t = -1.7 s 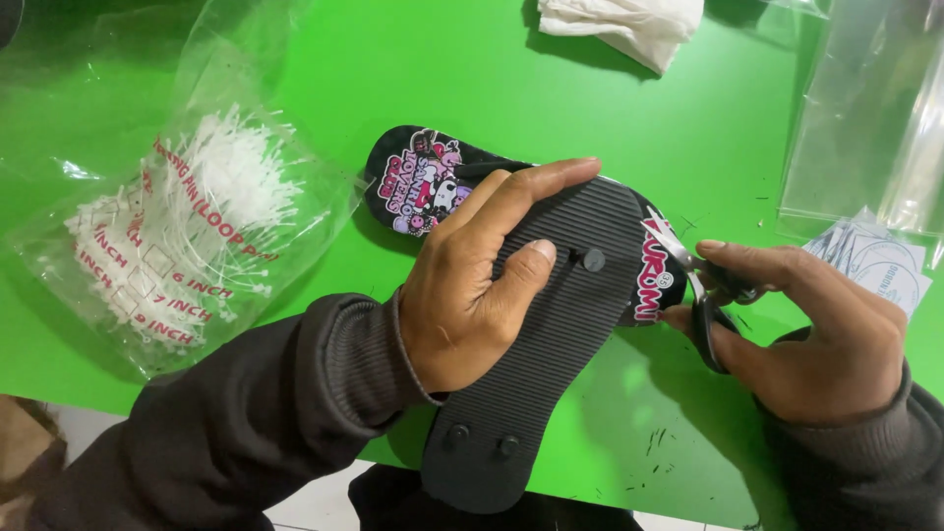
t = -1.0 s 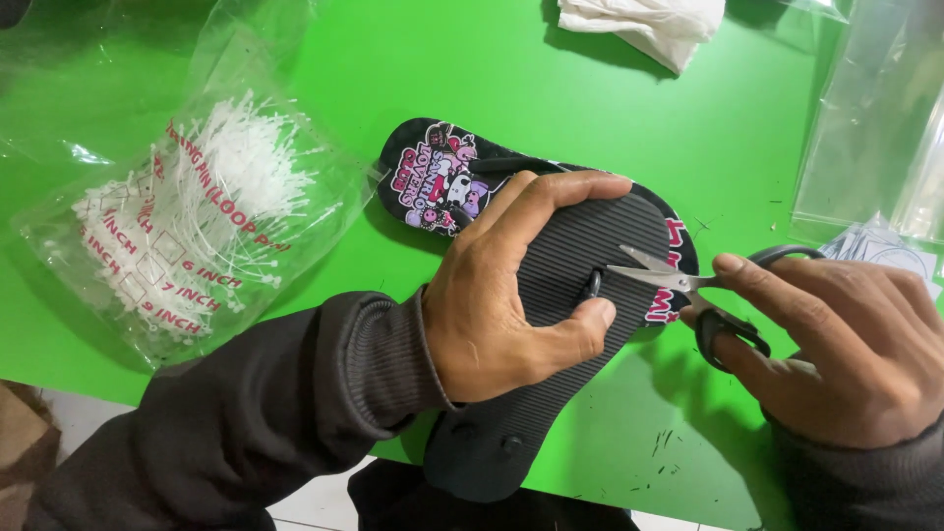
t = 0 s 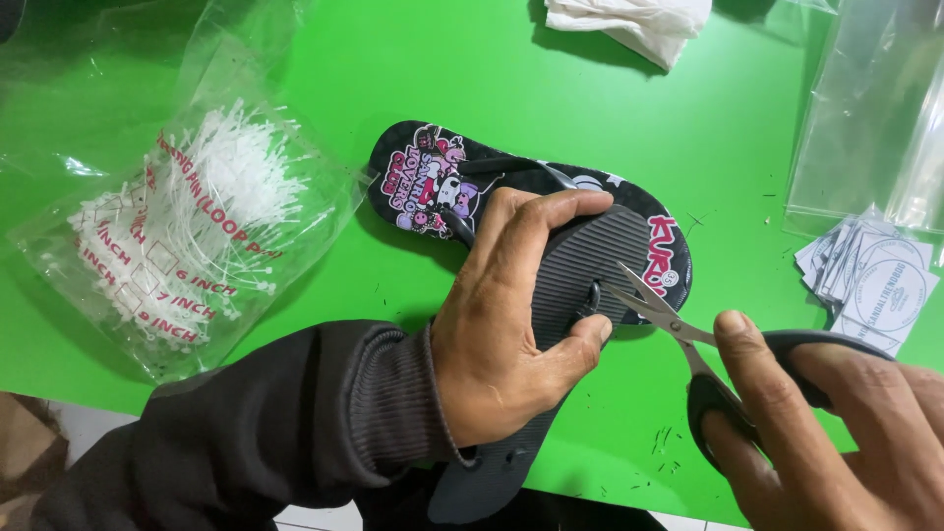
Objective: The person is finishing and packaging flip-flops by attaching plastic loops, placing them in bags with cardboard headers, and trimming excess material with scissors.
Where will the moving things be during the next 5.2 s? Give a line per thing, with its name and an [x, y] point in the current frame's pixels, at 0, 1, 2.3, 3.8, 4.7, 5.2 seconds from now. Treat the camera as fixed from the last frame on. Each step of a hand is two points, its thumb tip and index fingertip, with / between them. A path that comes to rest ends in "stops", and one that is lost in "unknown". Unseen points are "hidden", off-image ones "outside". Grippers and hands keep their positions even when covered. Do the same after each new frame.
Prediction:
black flip-flop with cartoon print: [553, 354] [548, 366] [553, 351] [550, 364] [532, 371] [531, 377]
black-handled scissors: [687, 332] [677, 320] [658, 291] [698, 301] [687, 307] [711, 332]
left hand: [591, 321]/[601, 201] [590, 303]/[578, 190] [578, 288]/[574, 177] [606, 323]/[607, 204] [592, 347]/[632, 236] [589, 347]/[635, 237]
right hand: [723, 362]/[729, 317] [692, 354]/[716, 300] [651, 330]/[676, 274] [728, 343]/[710, 280] [705, 340]/[702, 282] [738, 366]/[724, 315]

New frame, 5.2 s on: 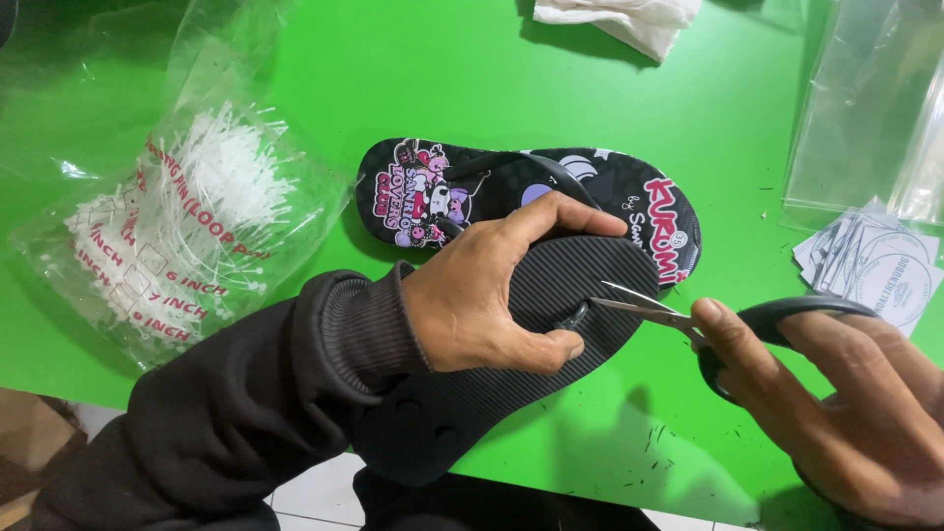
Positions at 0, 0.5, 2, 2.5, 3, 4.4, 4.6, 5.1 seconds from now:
black flip-flop with cartoon print: [512, 372] [502, 374] [498, 373] [509, 384] [519, 388] [491, 404] [497, 408] [504, 388]
black-handled scissors: [696, 326] [688, 333] [691, 332] [667, 368] [651, 384] [647, 359] [651, 362] [637, 390]
left hand: [571, 342]/[617, 230] [569, 342]/[613, 232] [579, 305]/[569, 220] [566, 283]/[597, 228] [557, 280]/[595, 226] [569, 307]/[599, 242] [573, 317]/[607, 251] [555, 284]/[590, 221]
right hand: [724, 361]/[707, 309] [739, 357]/[685, 306] [681, 374]/[704, 321] [695, 421]/[684, 347] [668, 445]/[676, 369] [660, 439]/[658, 356] [662, 431]/[662, 351] [652, 456]/[653, 384]

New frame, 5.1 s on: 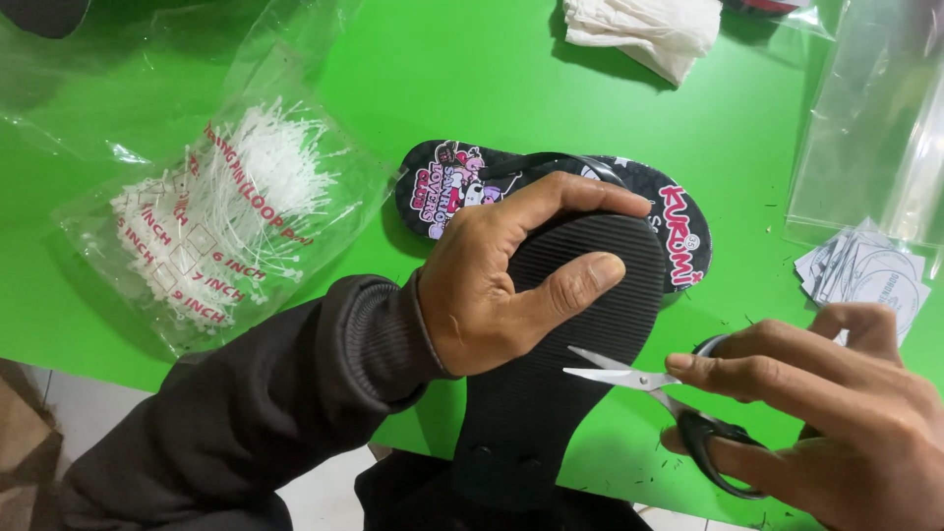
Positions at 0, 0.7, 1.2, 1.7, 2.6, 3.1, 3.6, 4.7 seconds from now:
black flip-flop with cartoon print: [555, 361] [574, 352] [574, 363] [576, 337] [579, 315] [592, 256] [599, 298] [593, 227]
black-handled scissors: [658, 382] [657, 338] [652, 338] [638, 333] [639, 326] [756, 310] [745, 329] [768, 322]
left hand: [610, 264]/[636, 214] [588, 246]/[567, 194] [590, 250]/[563, 208] [567, 227]/[545, 187] [560, 215]/[530, 178] [505, 142]/[484, 100] [516, 137]/[532, 108] [534, 154]/[509, 43]
right hand: [671, 446]/[675, 375] [665, 390]/[675, 339] [668, 395]/[665, 336] [647, 390]/[652, 332] [659, 372]/[661, 329] [714, 353]/[737, 262] [727, 394]/[714, 322] [715, 362]/[736, 281]

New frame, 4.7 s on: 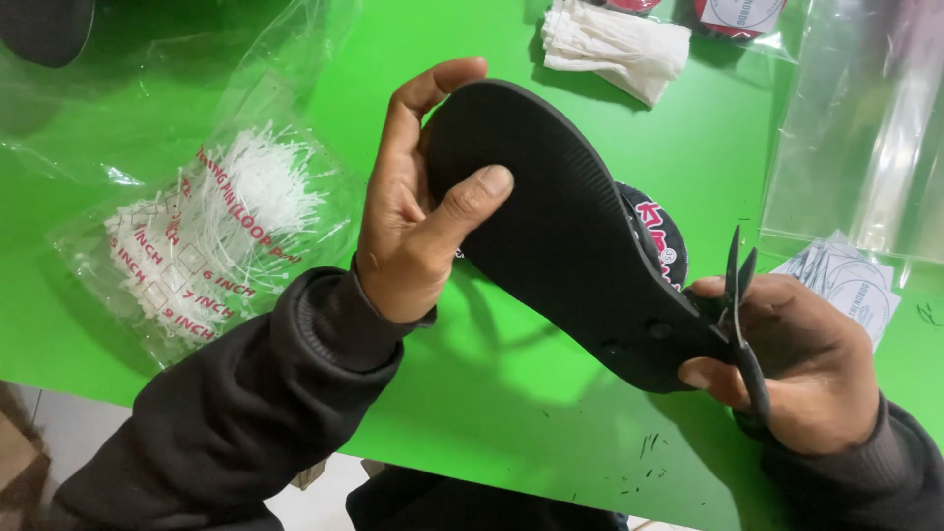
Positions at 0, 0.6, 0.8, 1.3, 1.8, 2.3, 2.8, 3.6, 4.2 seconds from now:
black flip-flop with cartoon print: [568, 243] [593, 247] [590, 255] [569, 240] [571, 244] [572, 248] [570, 248] stops
black-handled scissors: [739, 332] [779, 329] [768, 313] [763, 327] [764, 333] [761, 335] [760, 336] [751, 337] [749, 332]
left hand: [505, 177]/[481, 74] [526, 235]/[510, 139] [557, 248]/[534, 154] [524, 228]/[510, 148] [529, 228]/[517, 155] [532, 235]/[519, 158] [530, 237]/[521, 165] [531, 241]/[521, 169] [530, 245]/[520, 170]
right hand: [691, 371]/[708, 293] [719, 338]/[771, 273] [717, 335]/[760, 266] [766, 374]/[788, 305] [761, 366]/[777, 315] [762, 382]/[783, 320] [761, 366]/[778, 316] [786, 382]/[765, 311] [773, 374]/[760, 307]

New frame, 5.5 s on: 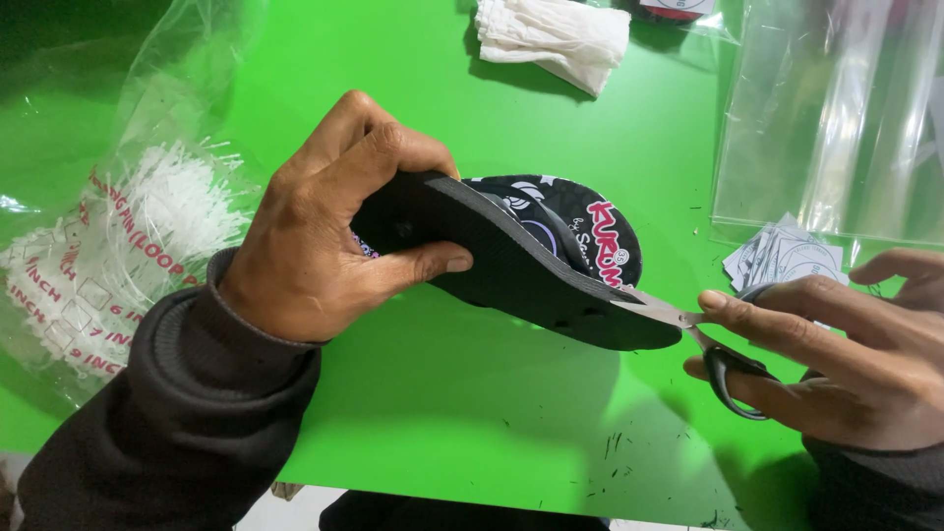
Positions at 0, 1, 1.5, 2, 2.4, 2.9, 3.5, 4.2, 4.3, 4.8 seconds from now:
black flip-flop with cartoon print: [501, 265] [519, 219] [519, 222] [514, 218] [509, 215] stops
black-handled scissors: [695, 320] [712, 328] [719, 327] [721, 328] [713, 326] stops
left hand: [469, 256]/[447, 176] [451, 225]/[413, 217] [443, 209]/[412, 215] [432, 212]/[404, 211] [443, 198]/[403, 206] [412, 195]/[399, 196] [403, 199]/[399, 193] [393, 211]/[396, 191] [403, 207]/[398, 194] [411, 206]/[399, 195]
right hand: [700, 381]/[699, 306] [707, 355]/[738, 301] [733, 355]/[748, 308] [745, 336]/[744, 300] [712, 344]/[737, 302] [708, 337]/[727, 304] [720, 339]/[733, 305] stops

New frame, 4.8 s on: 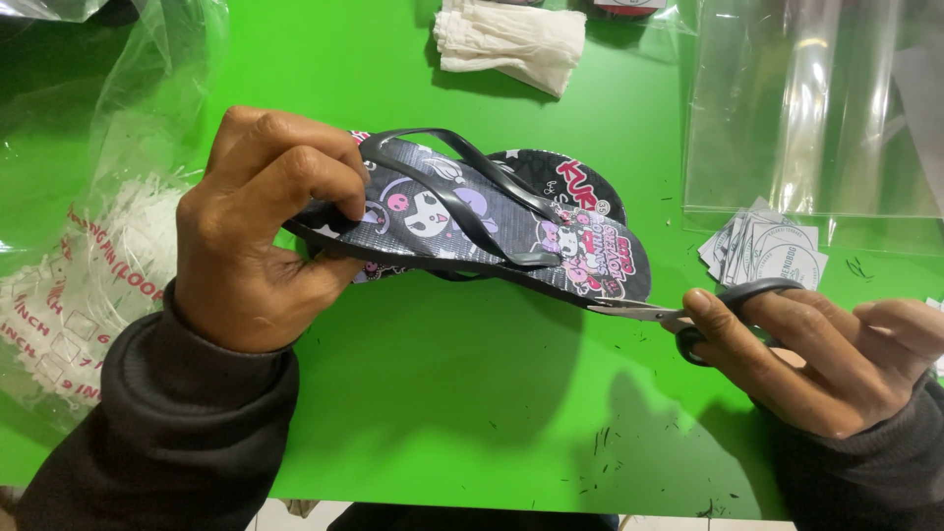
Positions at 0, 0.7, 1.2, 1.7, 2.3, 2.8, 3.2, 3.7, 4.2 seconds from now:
black flip-flop with cartoon print: [460, 220] [464, 226] [464, 227] [463, 229] [465, 232] [468, 235] [478, 235] [464, 223] [466, 219]
black-handled scissors: [673, 316] [669, 317] [667, 317] [665, 316] [662, 315] [659, 314] [649, 320] [668, 303] [663, 305]
left hand: [371, 220]/[351, 211] [373, 216]/[355, 224] [366, 213]/[357, 230] [387, 208]/[362, 233] [382, 212]/[365, 241] [373, 217]/[370, 244] [387, 224]/[376, 248] [349, 205]/[364, 236] [340, 230]/[363, 236]
right hand: [688, 330]/[693, 292] [688, 336]/[693, 294] [691, 334]/[687, 293] [682, 330]/[682, 295] [675, 321]/[677, 300] [664, 328]/[673, 296] [660, 329]/[665, 302] [667, 314]/[693, 280] [672, 311]/[682, 291]

